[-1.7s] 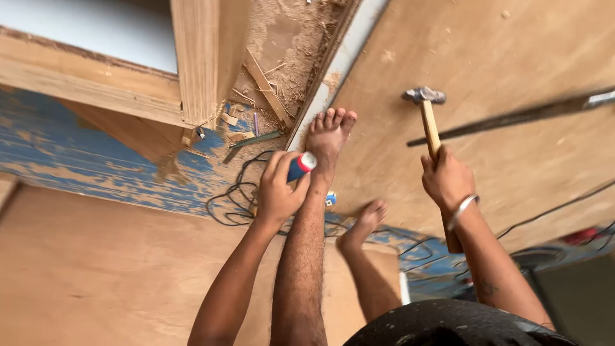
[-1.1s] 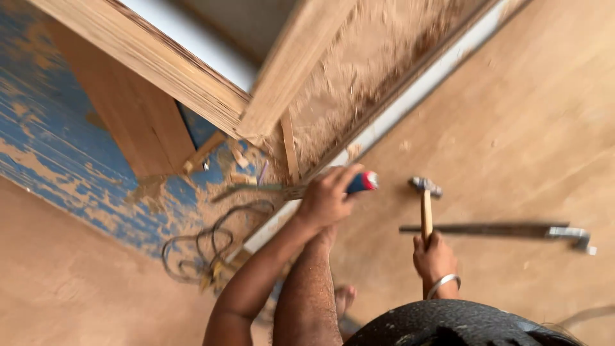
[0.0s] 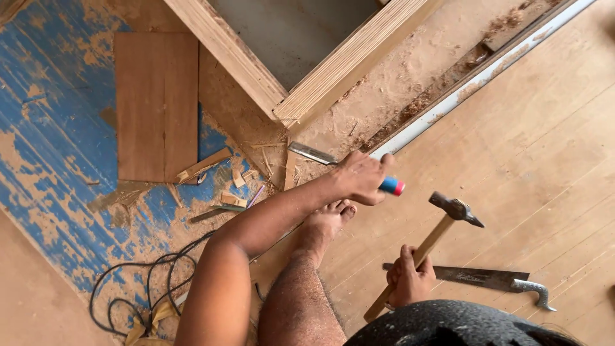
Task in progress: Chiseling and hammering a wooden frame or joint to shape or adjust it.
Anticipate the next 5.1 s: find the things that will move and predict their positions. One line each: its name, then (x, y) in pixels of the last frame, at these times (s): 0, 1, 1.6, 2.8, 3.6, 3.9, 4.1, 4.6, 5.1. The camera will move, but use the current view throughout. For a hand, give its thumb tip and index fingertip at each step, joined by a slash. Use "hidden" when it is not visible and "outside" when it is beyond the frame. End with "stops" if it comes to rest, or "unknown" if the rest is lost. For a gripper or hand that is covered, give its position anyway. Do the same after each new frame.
chisel with blue and red handle: (348, 169) (351, 150) (349, 143) (349, 140) stops
hammer with wooden handle: (421, 253) (413, 253) (478, 277) (404, 226) (527, 295) (442, 247) (524, 297) (500, 268) (505, 279)
left hand: (374, 185)/(379, 166) (385, 164)/(380, 164) (385, 149)/(379, 152) (382, 141)/(380, 142) (381, 142)/(379, 142) (380, 139)/(380, 140) (381, 140)/(380, 141) (378, 138)/(379, 138) (375, 138)/(377, 138)
right hand: (408, 247)/(406, 252) (412, 242)/(404, 257) (485, 280)/(449, 268) (401, 214)/(398, 233) (544, 312)/(511, 292) (504, 260)/(483, 257) (516, 261)/(500, 264) (518, 274)/(490, 260) (497, 267)/(481, 252)

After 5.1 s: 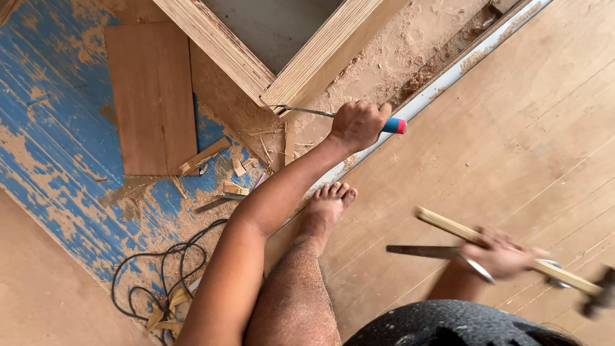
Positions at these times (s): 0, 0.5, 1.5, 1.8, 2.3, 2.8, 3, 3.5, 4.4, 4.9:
chisel with blue and red handle: (346, 117) (343, 119) (360, 149) (342, 138) (339, 142) (337, 140) (334, 140) (337, 134) (340, 130) (334, 132)
hammer with wooden handle: (524, 259) (428, 223) (434, 232) (456, 223) (440, 219) (433, 222) (433, 225) (451, 234) (423, 215) (459, 243)
left hand: (375, 117)/(376, 117) (374, 118)/(373, 122) (396, 168)/(384, 165) (371, 144)/(368, 145) (370, 148)/(365, 153) (365, 147)/(363, 149) (365, 144)/(361, 146) (364, 135)/(362, 136) (371, 125)/(358, 131) (363, 124)/(353, 132)
right hand: (516, 247)/(497, 232) (430, 208)/(427, 222) (438, 220)/(432, 227) (455, 226)/(435, 231) (440, 218)/(424, 226) (433, 219)/(418, 228) (434, 221)/(418, 230) (449, 237)/(427, 236) (405, 223)/(401, 228) (428, 239)/(420, 241)

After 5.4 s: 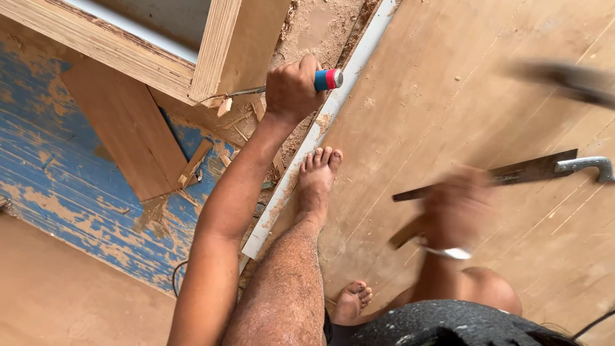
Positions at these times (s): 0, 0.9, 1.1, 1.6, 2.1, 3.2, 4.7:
chisel with blue and red handle: (285, 86) (283, 83) (284, 83) (285, 81) (287, 80) (289, 75) (299, 68)
hammer with wooden handle: (485, 161) (384, 153) (536, 196) (540, 195) (547, 196) (590, 165) (425, 159)
left hand: (317, 66)/(312, 73) (314, 65)/(310, 70) (317, 66)/(310, 69) (317, 63)/(311, 66) (318, 58)/(313, 65) (320, 54)/(316, 57) (326, 48)/(321, 53)
right hand: (431, 183)/(438, 174) (374, 162)/(378, 168) (514, 176)/(495, 183) (543, 176)/(517, 191) (547, 164)/(532, 165) (587, 152)/(559, 153) (417, 158)/(419, 173)

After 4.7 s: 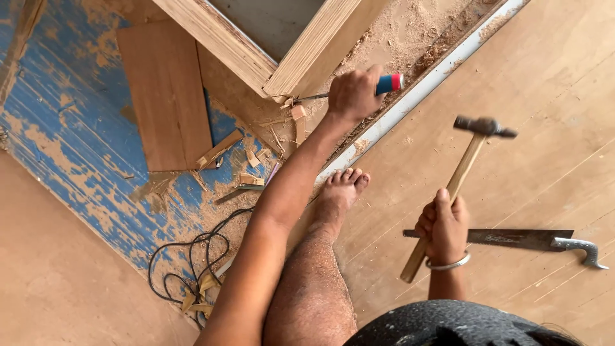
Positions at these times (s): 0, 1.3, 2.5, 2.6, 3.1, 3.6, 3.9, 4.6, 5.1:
chisel with blue and red handle: (351, 91) (337, 166) (353, 104) (354, 102) (351, 106) (349, 101) stops
hammer with wooden handle: (450, 192) (443, 206) (520, 210) (534, 214) (424, 185) (430, 179) (512, 205) (446, 156) (423, 172)
left hand: (379, 81)/(374, 84) (366, 174)/(365, 170) (387, 101)/(385, 104) (386, 99)/(384, 102) (382, 102)/(377, 106) (380, 93)/(379, 95) (380, 91)/(377, 93) (373, 90)/(374, 93) (372, 94)/(374, 95)
right hand: (443, 190)/(441, 203) (439, 200)/(435, 212) (522, 212)/(499, 217) (538, 219)/(512, 220) (418, 185)/(411, 198) (424, 177)/(421, 189) (496, 182)/(473, 189) (441, 157)/(442, 170) (410, 170)/(414, 180)

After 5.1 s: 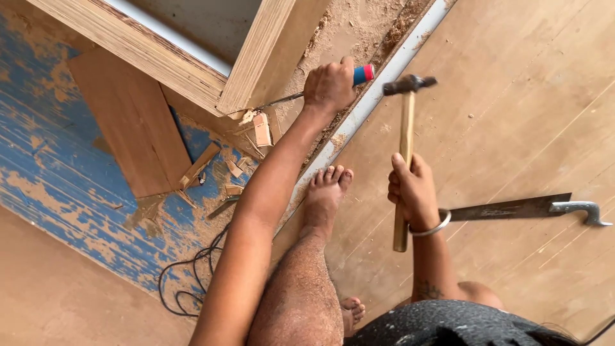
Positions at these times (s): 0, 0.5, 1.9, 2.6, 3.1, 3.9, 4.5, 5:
chisel with blue and red handle: (317, 90) (326, 137) (316, 114) (322, 120) (322, 118) (321, 112) (322, 106) (317, 111)
hammer with wooden handle: (405, 159) (423, 183) (439, 187) (415, 174) (416, 164) (486, 186) (415, 154) (388, 155)
left hand: (344, 79)/(346, 81) (351, 151)/(348, 149) (342, 109)/(344, 113) (351, 112)/(339, 119) (349, 110)/(338, 116) (342, 102)/(333, 110) (341, 97)/(335, 100) (334, 101)/(331, 105)
right hand: (391, 159)/(397, 169) (416, 176)/(419, 189) (439, 181)/(430, 195) (416, 170)/(404, 177) (419, 160)/(407, 170) (474, 176)/(447, 180) (427, 152)/(416, 159) (389, 153)/(387, 166)

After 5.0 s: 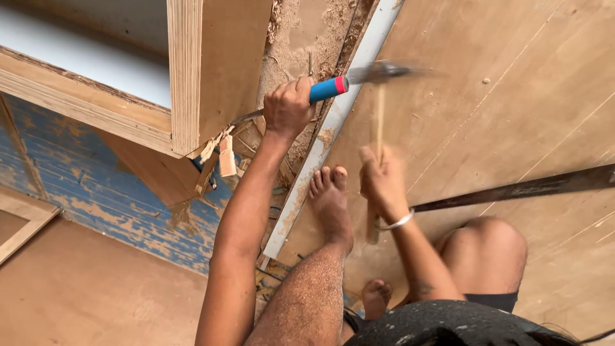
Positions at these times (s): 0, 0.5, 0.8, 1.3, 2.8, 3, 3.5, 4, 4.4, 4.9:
chisel with blue and red handle: (291, 103) (288, 99) (288, 101) (291, 130) (297, 103) (298, 95) stops
hammer with wooden handle: (377, 149) (384, 147) (521, 157) (451, 149) (437, 141) (522, 155) (496, 138) (502, 139) (525, 139) (529, 138)
left hand: (309, 84)/(305, 91) (305, 79)/(302, 87) (306, 81)/(303, 88) (312, 119)/(306, 129) (316, 85)/(313, 93) (317, 76)/(312, 80) stops
right hand: (377, 147)/(378, 162) (372, 149)/(373, 155) (459, 142)/(434, 161) (449, 139)/(441, 155) (428, 136)/(420, 147) (553, 151)/(500, 156) (493, 120)/(460, 132) (503, 136)/(466, 136) (516, 123)/(491, 128) (539, 131)/(503, 133)

